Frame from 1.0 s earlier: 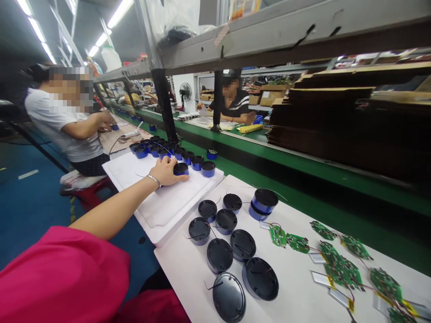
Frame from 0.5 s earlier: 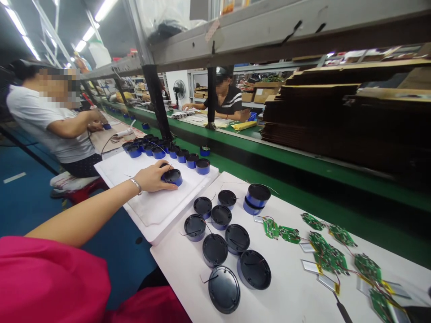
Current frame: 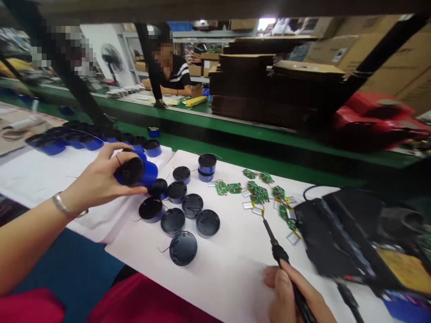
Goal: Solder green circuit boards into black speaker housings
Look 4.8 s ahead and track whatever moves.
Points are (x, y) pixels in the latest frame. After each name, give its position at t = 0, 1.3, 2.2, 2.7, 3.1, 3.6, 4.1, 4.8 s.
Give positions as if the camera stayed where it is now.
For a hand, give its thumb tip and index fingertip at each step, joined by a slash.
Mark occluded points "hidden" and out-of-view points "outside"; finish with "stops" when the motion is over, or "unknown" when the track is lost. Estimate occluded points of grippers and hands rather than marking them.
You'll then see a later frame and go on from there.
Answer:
black soldering iron: hidden outside outside (340, 233) (308, 208) (280, 186) (272, 183) (245, 170)
bunch of black and blue speaker housings: (136, 170) (245, 252) stops
green circuit board with battery: (234, 188) hidden (266, 208) (238, 218) (233, 205) stops
green circuit board with battery: hidden hidden hidden (234, 231) (219, 216) stops
thin solder wire: hidden hidden hidden hidden (198, 161) (199, 147) (204, 148) (213, 150)
left hand: (146, 187)/(140, 161) (247, 198)/(245, 190) (269, 214)/(267, 216) (242, 226)/(236, 221) (201, 168)/(202, 166) (198, 155)/(197, 150) (198, 162)/(198, 157) (211, 155)/(210, 153)

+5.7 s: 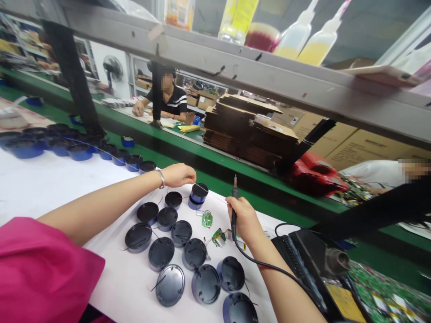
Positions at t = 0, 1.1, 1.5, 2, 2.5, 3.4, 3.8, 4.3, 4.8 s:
black soldering iron: (234, 208) (269, 236) (266, 236) (263, 234) (261, 234) (307, 275) (305, 299) (292, 297) (305, 315)
green circuit board with battery: (218, 237) (218, 237) (218, 237) (218, 237) (218, 237) (227, 231) (231, 229) (240, 231) (262, 257)
thin solder wire: (201, 186) (205, 190) (205, 193) (205, 194) (204, 195) hidden hidden hidden hidden
left hand: (196, 183)/(197, 180) (191, 189)/(193, 186) (191, 191)/(192, 190) (190, 193)/(191, 192) (190, 194)/(190, 193) (230, 242)/(230, 240) (239, 234)/(236, 226) (250, 220)/(242, 221) (258, 240)/(250, 243)
right hand: (225, 204)/(224, 203) (271, 232)/(268, 232) (267, 229)/(263, 232) (265, 226)/(259, 232) (263, 226)/(260, 232) (291, 253)/(295, 245) (287, 271)/(281, 258) (268, 263)/(270, 252) (274, 273)/(281, 265)

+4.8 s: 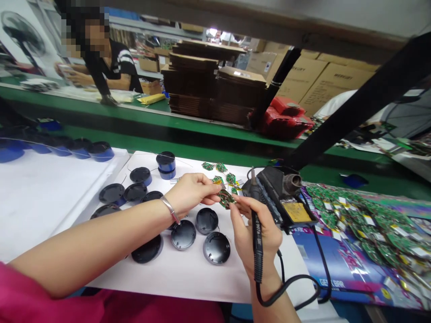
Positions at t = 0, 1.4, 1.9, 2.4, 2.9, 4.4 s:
black soldering iron: (257, 229) (251, 276) (261, 284) (263, 280) (270, 278) (253, 277)
green circuit board with battery: (226, 198) (225, 248) stops
left hand: (221, 186)/(213, 190) (218, 241)/(223, 244) (225, 244)/(230, 248) (225, 245)/(231, 251) (223, 244)/(227, 253) (225, 251)/(226, 260)
right hand: (234, 207)/(238, 198) (232, 262)/(236, 254) (237, 264)/(243, 251) (236, 256)/(241, 244) (240, 257)/(248, 243) (237, 265)/(235, 250)

